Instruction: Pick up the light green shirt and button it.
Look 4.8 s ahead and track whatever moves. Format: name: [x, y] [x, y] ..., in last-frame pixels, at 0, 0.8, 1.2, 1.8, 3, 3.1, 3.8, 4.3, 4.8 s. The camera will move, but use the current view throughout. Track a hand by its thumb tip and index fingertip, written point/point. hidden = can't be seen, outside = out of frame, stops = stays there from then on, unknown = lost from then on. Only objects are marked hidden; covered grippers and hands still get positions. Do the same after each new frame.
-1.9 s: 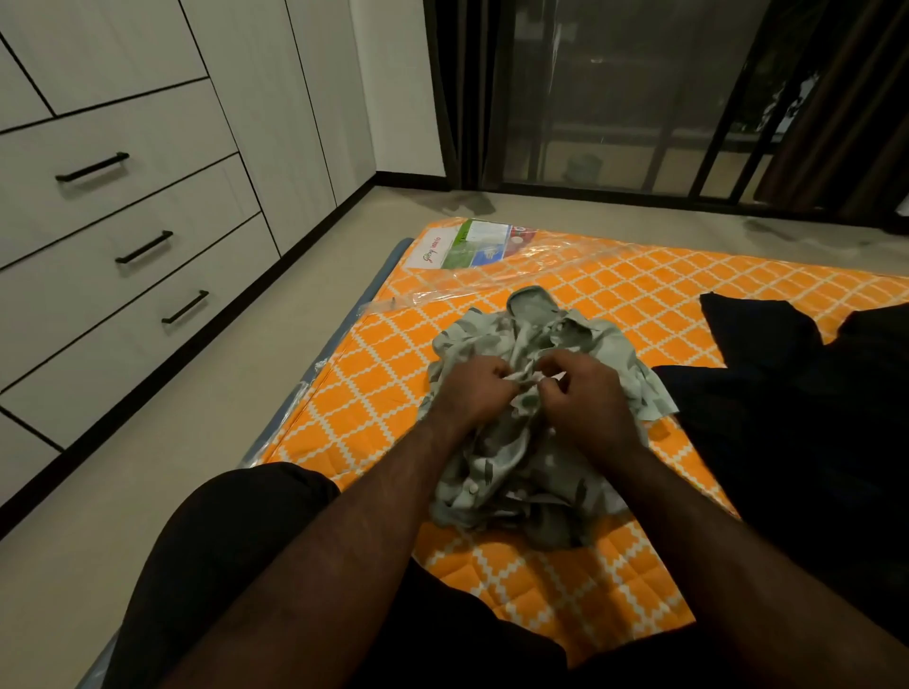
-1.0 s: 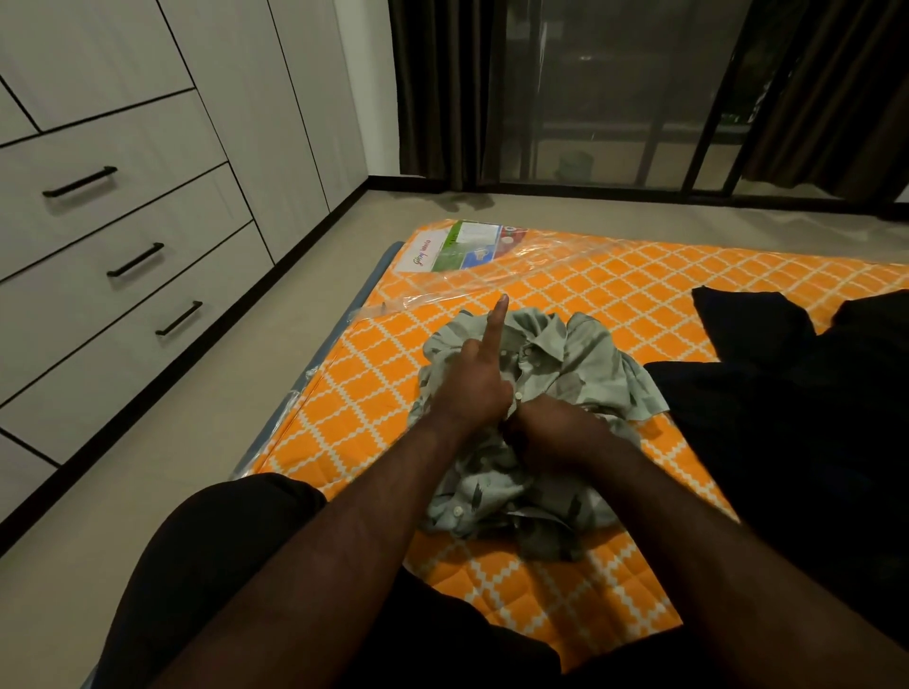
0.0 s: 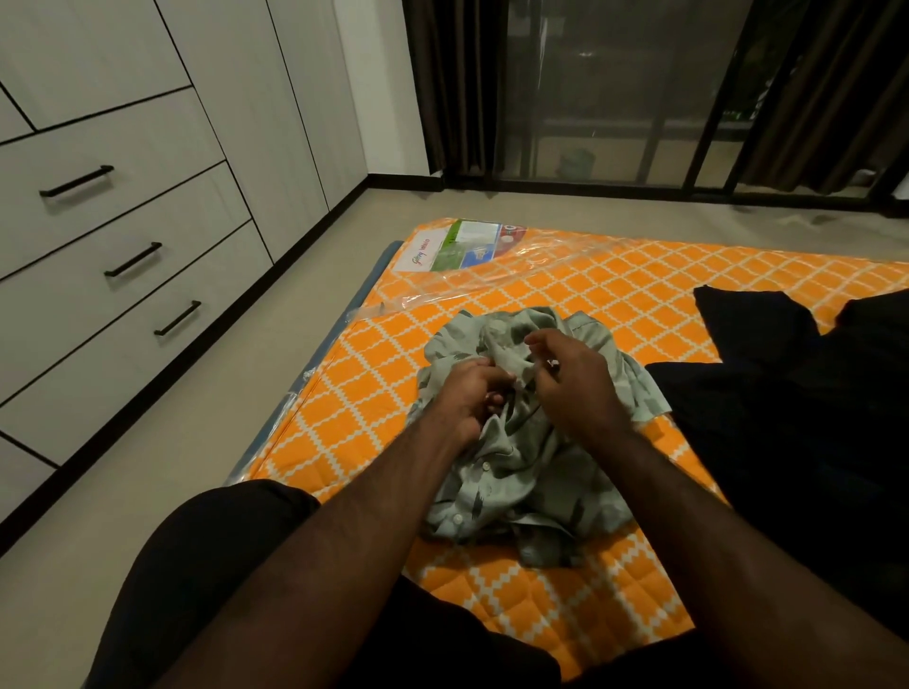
left hand: [510, 385]/[517, 374] [494, 353]/[504, 349] [508, 364]/[483, 360] [514, 347]/[493, 359] [518, 352]/[544, 328] [517, 372]/[545, 357] [535, 376]/[541, 341] [528, 362]/[529, 357] [520, 351]/[523, 355]
right hand: [541, 363]/[529, 338] [534, 372]/[525, 348] [517, 395]/[501, 377] [533, 391]/[523, 348] [571, 380]/[553, 359] [564, 427]/[547, 398] [578, 393]/[548, 379] [549, 383]/[533, 372] [535, 393]/[534, 384]

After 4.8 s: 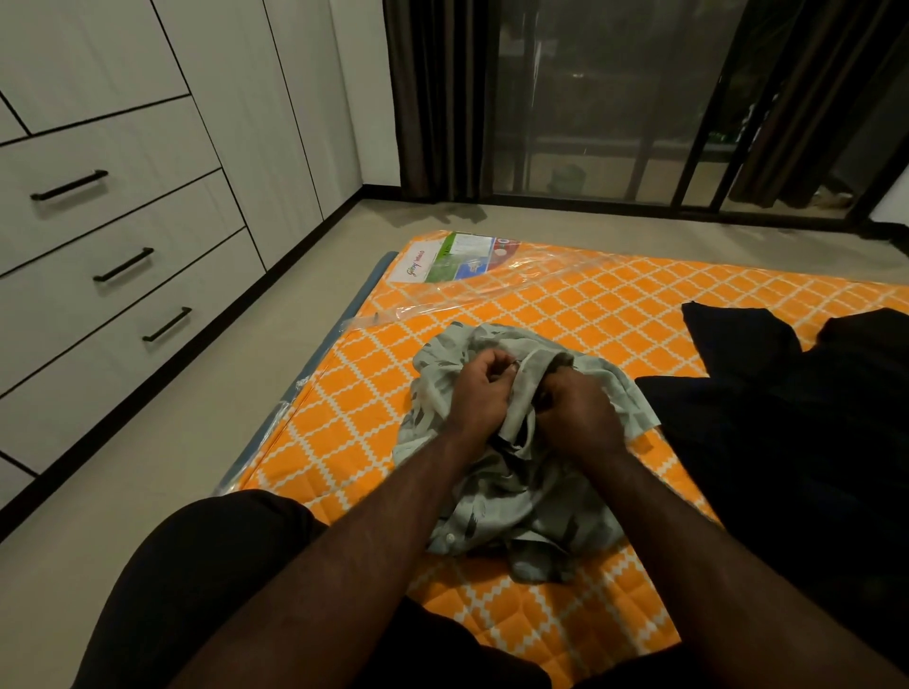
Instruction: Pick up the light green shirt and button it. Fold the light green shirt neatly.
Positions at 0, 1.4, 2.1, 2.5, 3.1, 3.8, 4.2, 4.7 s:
light green patterned shirt: [520, 455] [522, 454] [518, 407] [558, 163] [536, 82] [542, 26] [547, 37] [565, 62]
left hand: [514, 364]/[516, 368] [465, 356]/[471, 351] [455, 202]/[457, 206] outside outside outside outside outside
right hand: [528, 405]/[527, 397] [553, 371]/[563, 353] [566, 280]/[561, 235] outside outside outside outside outside

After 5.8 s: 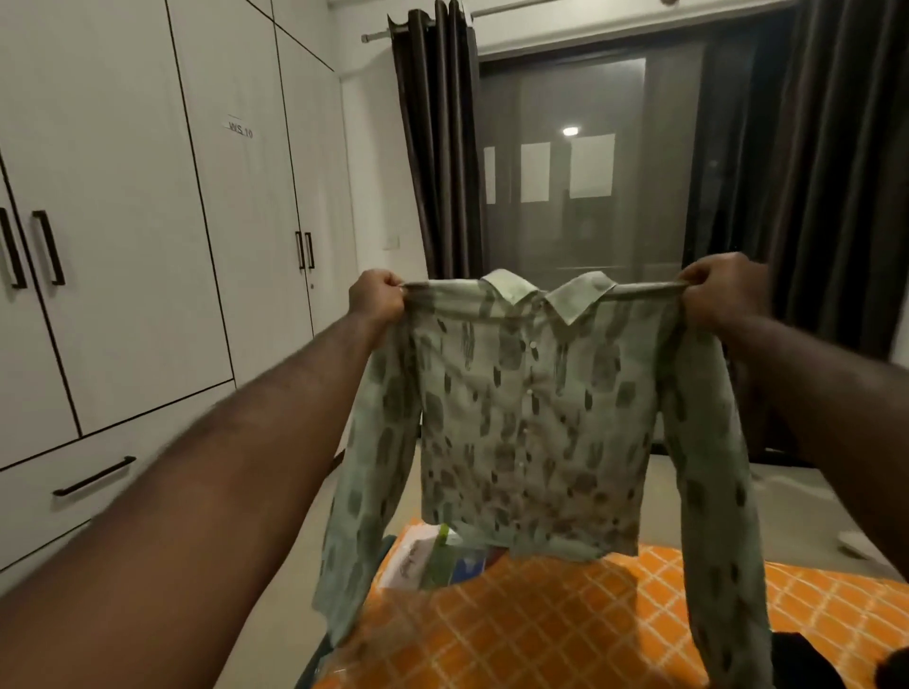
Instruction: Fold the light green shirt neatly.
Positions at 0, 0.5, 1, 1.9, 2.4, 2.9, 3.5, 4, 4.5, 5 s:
light green patterned shirt: [528, 419] [523, 519] outside outside outside outside outside outside outside outside
left hand: [399, 293]/[407, 295] [373, 501]/[381, 498] outside outside outside outside outside outside outside [518, 640]/[495, 625]
right hand: [690, 290]/[678, 285] [710, 548]/[703, 551] outside outside outside outside outside outside outside outside

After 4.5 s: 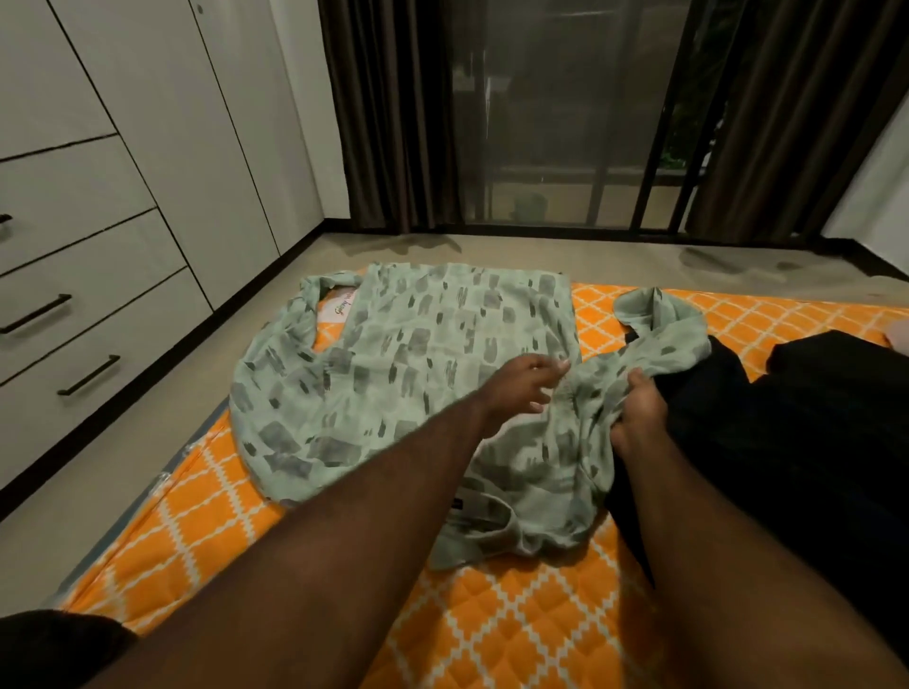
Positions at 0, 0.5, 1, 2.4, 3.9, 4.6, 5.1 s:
light green patterned shirt: [454, 386] [442, 401] [418, 397] [410, 408] [412, 375] [406, 392] [409, 398]
left hand: [571, 364]/[563, 381] [439, 333]/[418, 327] [346, 374]/[315, 359] [431, 374]/[442, 369] [481, 381]/[458, 384] [428, 395]/[419, 382] [450, 386]/[428, 387]
right hand: [631, 371]/[616, 372] [439, 403]/[415, 379] [471, 413]/[480, 389] [480, 381]/[483, 379] [480, 298]/[481, 297] [468, 401]/[480, 369] [486, 400]/[507, 375]

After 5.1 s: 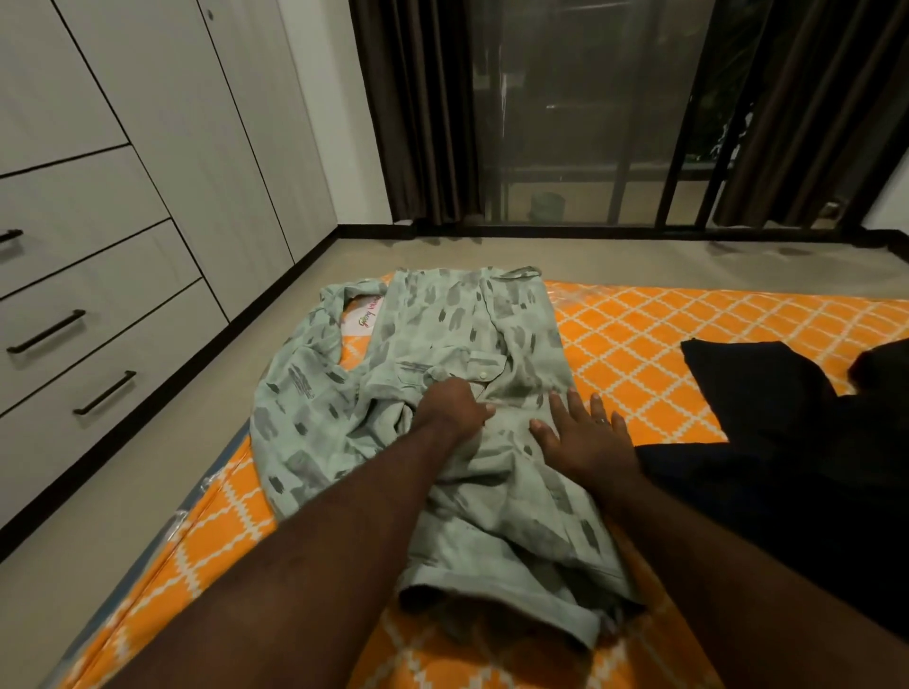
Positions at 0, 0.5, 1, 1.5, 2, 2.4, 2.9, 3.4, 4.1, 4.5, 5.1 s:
light green patterned shirt: [447, 419] [431, 423] [430, 445] [424, 451] [430, 447] [431, 465] [438, 474] [430, 456] [424, 476] [454, 475] [465, 462]
left hand: [493, 406]/[467, 406] [529, 514]/[520, 493] [511, 578]/[499, 548] [467, 534]/[477, 520] [452, 560]/[459, 525] [449, 578]/[462, 521] [393, 483]/[377, 455] [362, 404]/[361, 400] [556, 459]/[564, 437] [448, 357]/[489, 365] [466, 453]/[470, 458]
right hand: [535, 421]/[554, 392] [536, 446]/[563, 467] [547, 607]/[541, 513] [523, 575]/[511, 532] [530, 609]/[514, 559] [548, 629]/[569, 617] [470, 561]/[469, 482] [432, 483]/[447, 425] [563, 362]/[534, 363] [594, 354]/[566, 286] [598, 336]/[652, 279]

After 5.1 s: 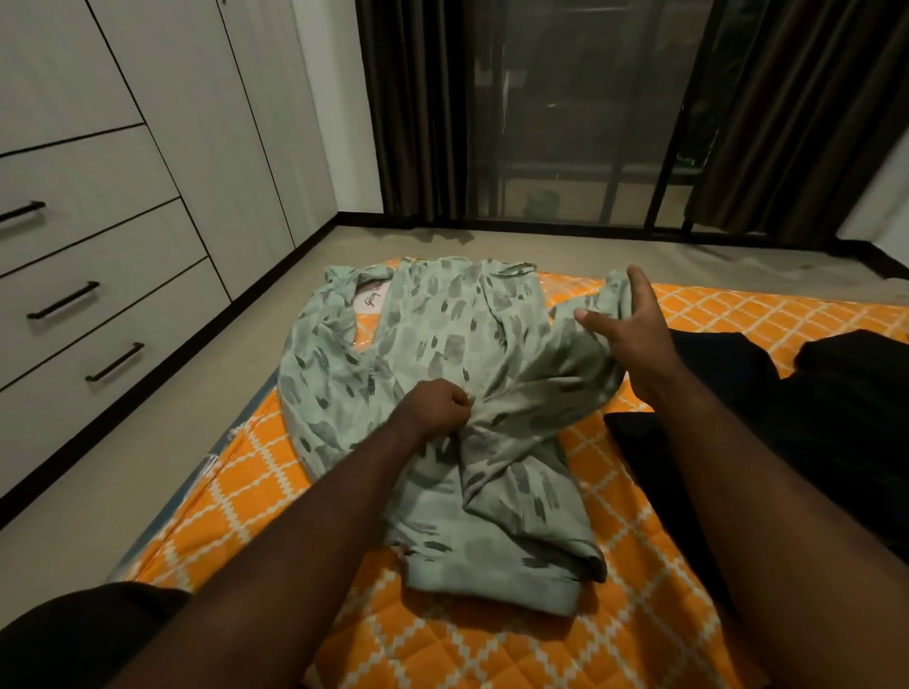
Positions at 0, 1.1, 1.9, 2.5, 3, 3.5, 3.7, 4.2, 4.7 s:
light green patterned shirt: [462, 419] [447, 397] [441, 404] stops
left hand: [462, 413]/[465, 418] [463, 431]/[478, 438] [453, 426]/[437, 444] [483, 443]/[459, 433] [457, 421]/[434, 405] [467, 431]/[458, 407] [466, 428]/[457, 411] [472, 416]/[458, 409] [467, 425]/[453, 407]
right hand: [577, 314]/[625, 269] [527, 342]/[567, 321] [539, 481]/[544, 467] [475, 448]/[497, 398] [485, 492]/[520, 443] [479, 474]/[485, 472] [491, 448]/[532, 467] [549, 424]/[541, 424] [531, 456]/[567, 465]

